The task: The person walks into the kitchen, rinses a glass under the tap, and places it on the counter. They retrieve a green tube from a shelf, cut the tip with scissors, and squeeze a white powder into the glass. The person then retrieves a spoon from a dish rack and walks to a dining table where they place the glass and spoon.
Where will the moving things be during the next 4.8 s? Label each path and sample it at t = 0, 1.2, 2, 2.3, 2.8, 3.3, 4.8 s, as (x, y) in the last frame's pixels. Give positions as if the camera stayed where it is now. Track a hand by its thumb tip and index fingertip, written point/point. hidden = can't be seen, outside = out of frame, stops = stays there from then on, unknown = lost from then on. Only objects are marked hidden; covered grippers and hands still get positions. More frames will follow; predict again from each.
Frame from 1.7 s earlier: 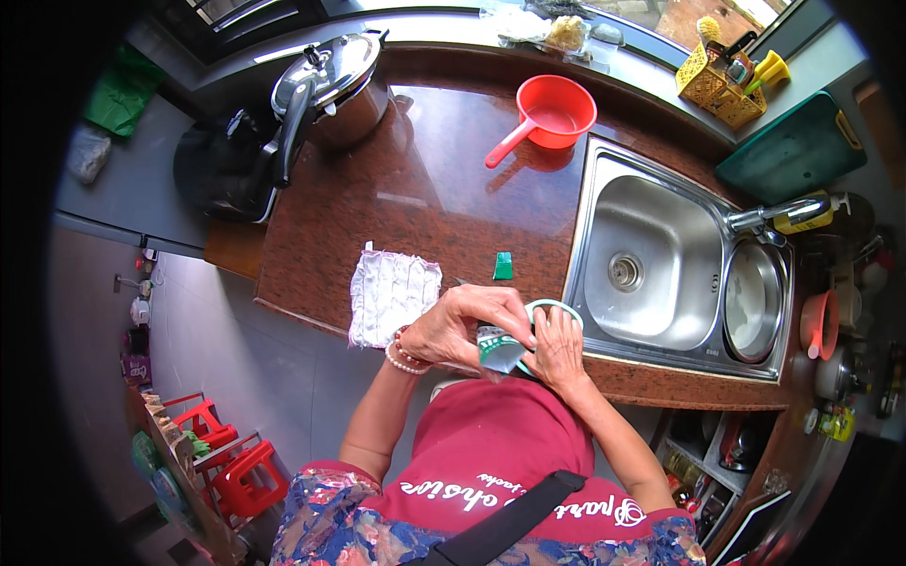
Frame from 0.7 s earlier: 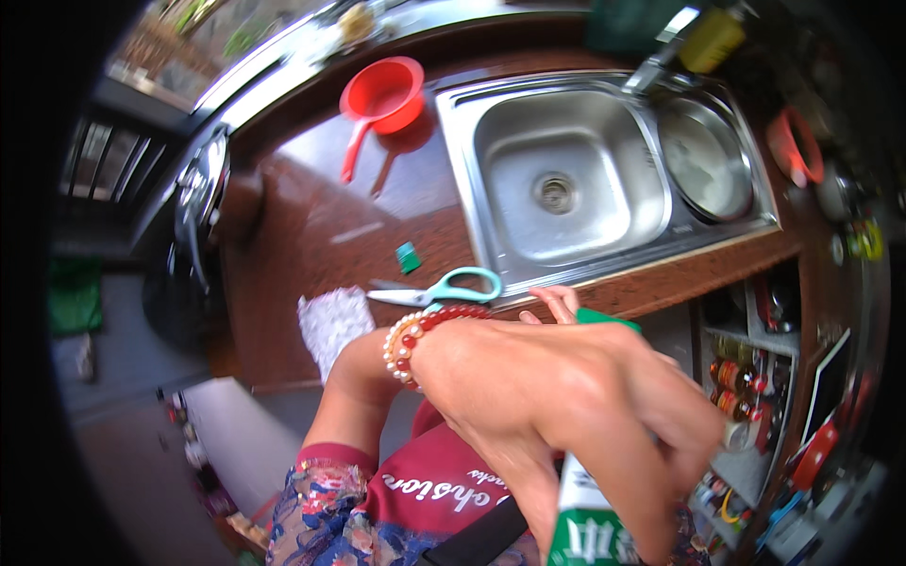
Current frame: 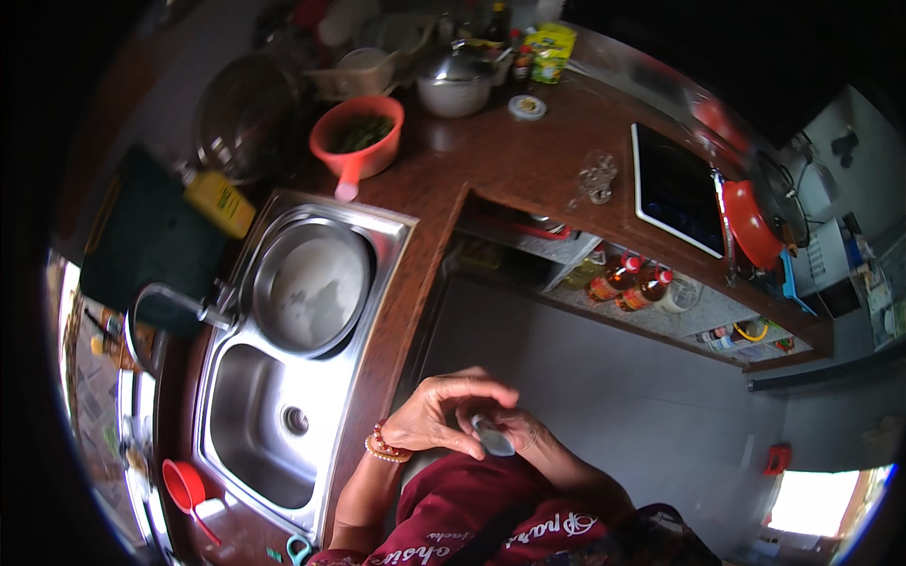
green and white sachet: (491, 436) (647, 219) (556, 213) (529, 223) (531, 227) (517, 228) (528, 233)
clear glass mug: (596, 178) (591, 147) (228, 363) (216, 393) (206, 451) (458, 224) (526, 220)
left hand: (481, 462)/(505, 395) (573, 189)/(570, 206) (244, 400)/(235, 411) (224, 423)/(221, 432) (209, 492)/(208, 494) (434, 296)/(431, 319) (504, 284)/(502, 307)
right hand: (482, 410)/(455, 402) (650, 229)/(639, 221) (573, 226)/(560, 224) (548, 232)/(530, 227) (550, 226)/(533, 221) (543, 217)/(532, 212) (552, 236)/(539, 219)

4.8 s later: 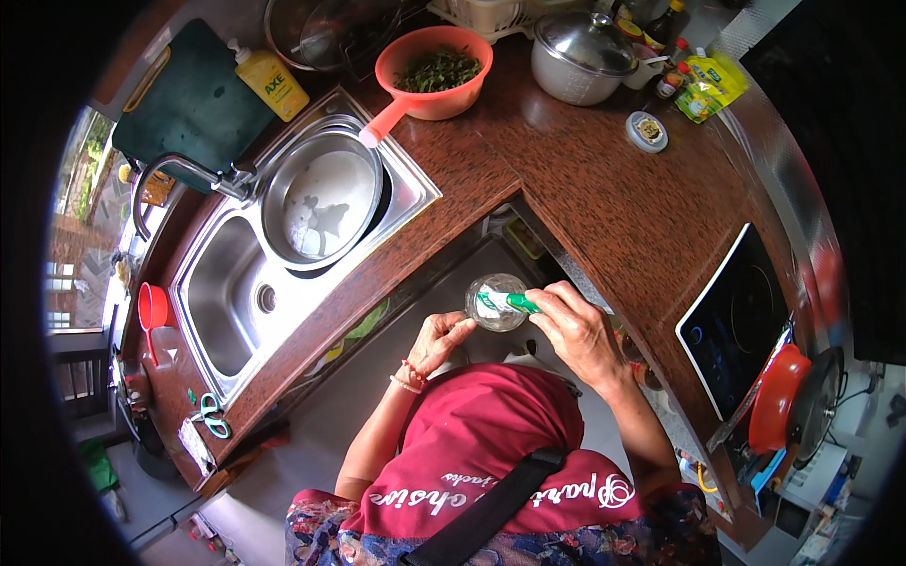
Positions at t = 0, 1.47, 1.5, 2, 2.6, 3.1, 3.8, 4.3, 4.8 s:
green and white sachet: (512, 301) (529, 307) (527, 309) (526, 313) (539, 319) (539, 320) (532, 324) (550, 325) (618, 339)
clear glass mug: (497, 303) (499, 307) (500, 308) (509, 312) (517, 312) (516, 313) (513, 311) (515, 309) (525, 308)
left hand: (473, 323)/(457, 341) (477, 328)/(462, 343) (477, 328)/(462, 343) (485, 332)/(472, 349) (492, 333)/(480, 349) (493, 331)/(480, 346) (490, 330)/(479, 344) (493, 329)/(482, 341) (502, 328)/(490, 344)
right hand: (538, 320)/(534, 296) (568, 317)/(561, 293) (566, 319)/(558, 295) (555, 324)/(554, 307) (573, 330)/(571, 313) (572, 329)/(571, 316) (576, 335)/(577, 320) (597, 335)/(599, 321) (641, 343)/(636, 333)

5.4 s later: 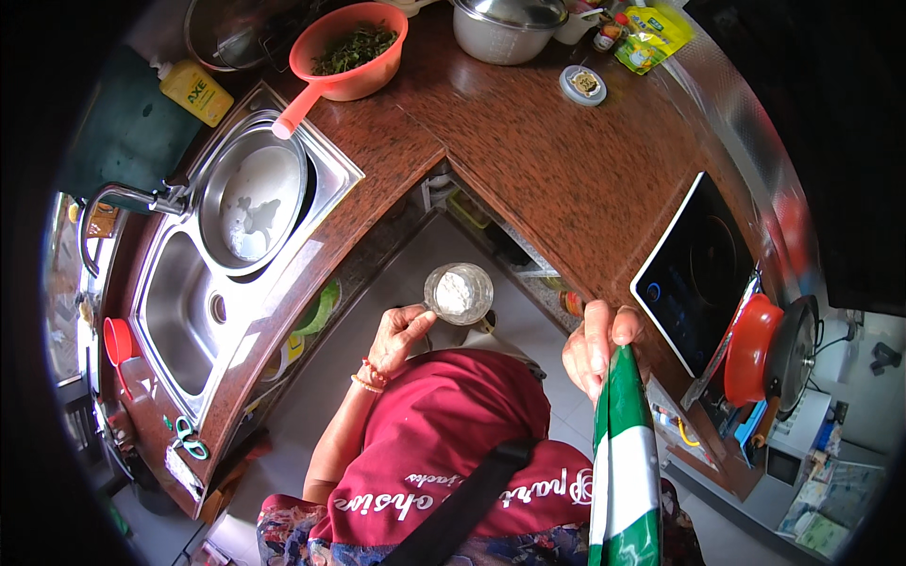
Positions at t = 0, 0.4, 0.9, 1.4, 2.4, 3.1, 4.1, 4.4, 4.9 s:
green and white sachet: (624, 460) (509, 300) (520, 297) (489, 327) (349, 333) hidden hidden hidden hidden
clear glass mug: (459, 293) (460, 296) (473, 288) (453, 322) (313, 495) (280, 487) (354, 493) (350, 492) (337, 523)
left hand: (434, 316)/(419, 334) (434, 317)/(421, 338) (453, 311)/(444, 330) (445, 347)/(443, 369) (324, 512)/(339, 522) (292, 505)/(305, 511) (359, 506)/(369, 511) (357, 506)/(366, 511) (350, 536)/(360, 539)
right hand: (639, 366)/(620, 344) (580, 317)/(580, 295) (581, 321)/(580, 304) (552, 324)/(541, 313) (363, 329)/(364, 326) (181, 414)/(175, 421) (312, 311)/(313, 302) (305, 351)/(305, 345) (196, 419)/(183, 404)

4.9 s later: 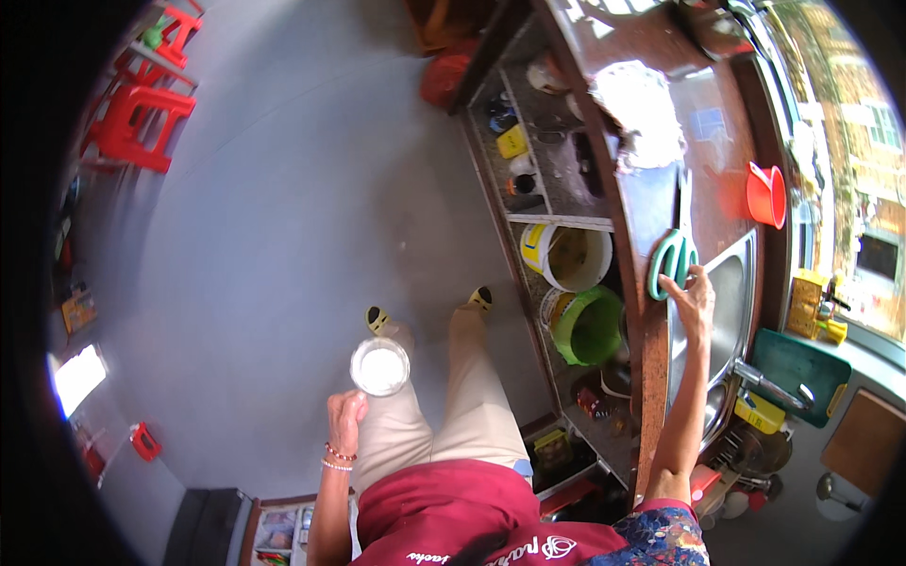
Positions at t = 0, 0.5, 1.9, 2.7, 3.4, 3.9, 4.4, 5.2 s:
mint-handled scissors: (678, 243) (555, 299) hidden hidden hidden hidden hidden hidden
clear glass mug: (379, 366) (293, 355) (269, 166) outside outside outside outside outside
left hand: (357, 391)/(355, 415) (282, 381)/(286, 405) (240, 193)/(233, 224) outside outside unknown
right hand: (666, 282)/(688, 275) (543, 344)/(552, 335) (465, 262)/(470, 264) (452, 106)/(449, 118) outside outside outside outside

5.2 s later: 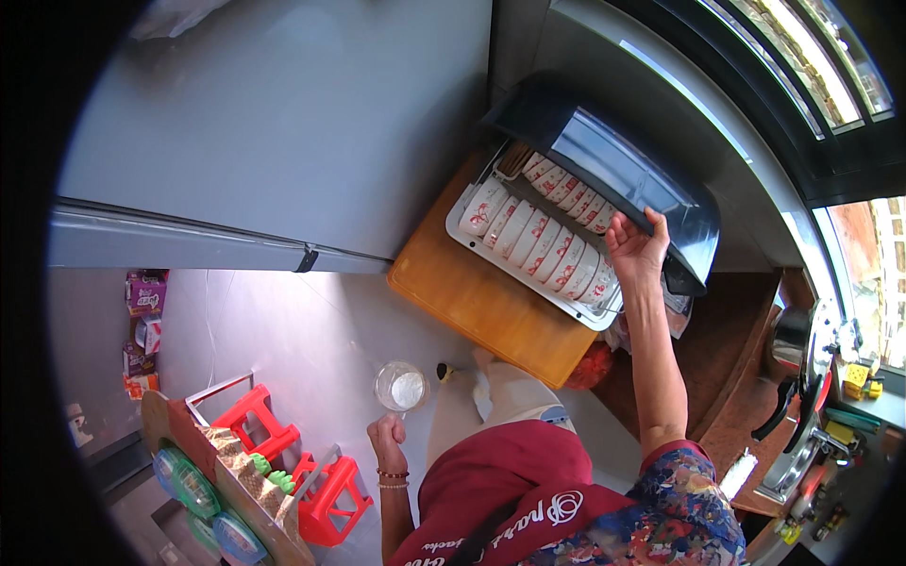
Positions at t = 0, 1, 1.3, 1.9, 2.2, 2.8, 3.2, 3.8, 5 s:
clear glass mug: (401, 386) (403, 388) (401, 389) (397, 390) (396, 391) (411, 362) (401, 379) (395, 426) (399, 423)
dark translucent dish rack lid: (616, 177) (623, 153) (680, 189) stops
black cutlery drawer: hidden hidden hidden hidden hidden hidden hidden (526, 284) (509, 294)
right hand: (647, 213)/(627, 214) (672, 177)/(650, 188) (596, 184)/(589, 184) (544, 103)/(557, 102) (534, 133)/(539, 135) (518, 130)/(528, 120) (615, 190)/(615, 177) (528, 290)/(526, 286) (511, 319)/(510, 320)

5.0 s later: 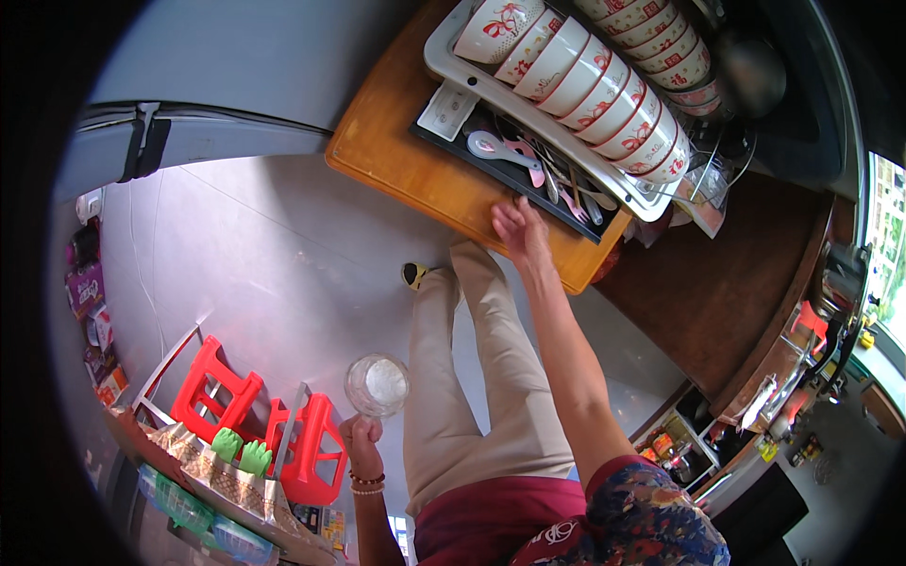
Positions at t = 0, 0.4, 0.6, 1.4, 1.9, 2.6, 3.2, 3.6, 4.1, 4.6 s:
clear glass mug: (377, 385) (375, 382) (374, 384) (366, 375) (377, 373) (393, 362) (388, 332) (437, 290) (404, 300) (411, 436)
dark translucent dish rack lid: (807, 85) (807, 85) (807, 85) (807, 85) (807, 85) (807, 85) (807, 85) (775, 23) (714, 25) (622, 34)
white soup spoon: (498, 150) (498, 150) (498, 150) (497, 150) (476, 251) (484, 187) (610, 208) (670, 171) (738, 130) (595, 142)
left hand: (363, 417)/(367, 441) (363, 415)/(367, 437) (362, 415)/(368, 438) (353, 410)/(356, 434) (362, 411)/(364, 435) (377, 400)/(380, 426) (368, 376)/(368, 410) (398, 338)/(389, 387) (377, 368)/(382, 397) (417, 473)/(436, 479)
right hand: (521, 201)/(516, 203) (561, 214)/(560, 212) (560, 199)/(565, 191) (538, 181)/(540, 176) (509, 223)/(501, 233) (515, 169)/(511, 174) (662, 177)/(653, 189) (836, 53)/(841, 65) (696, 87)/(696, 97) (558, 160)/(555, 151)

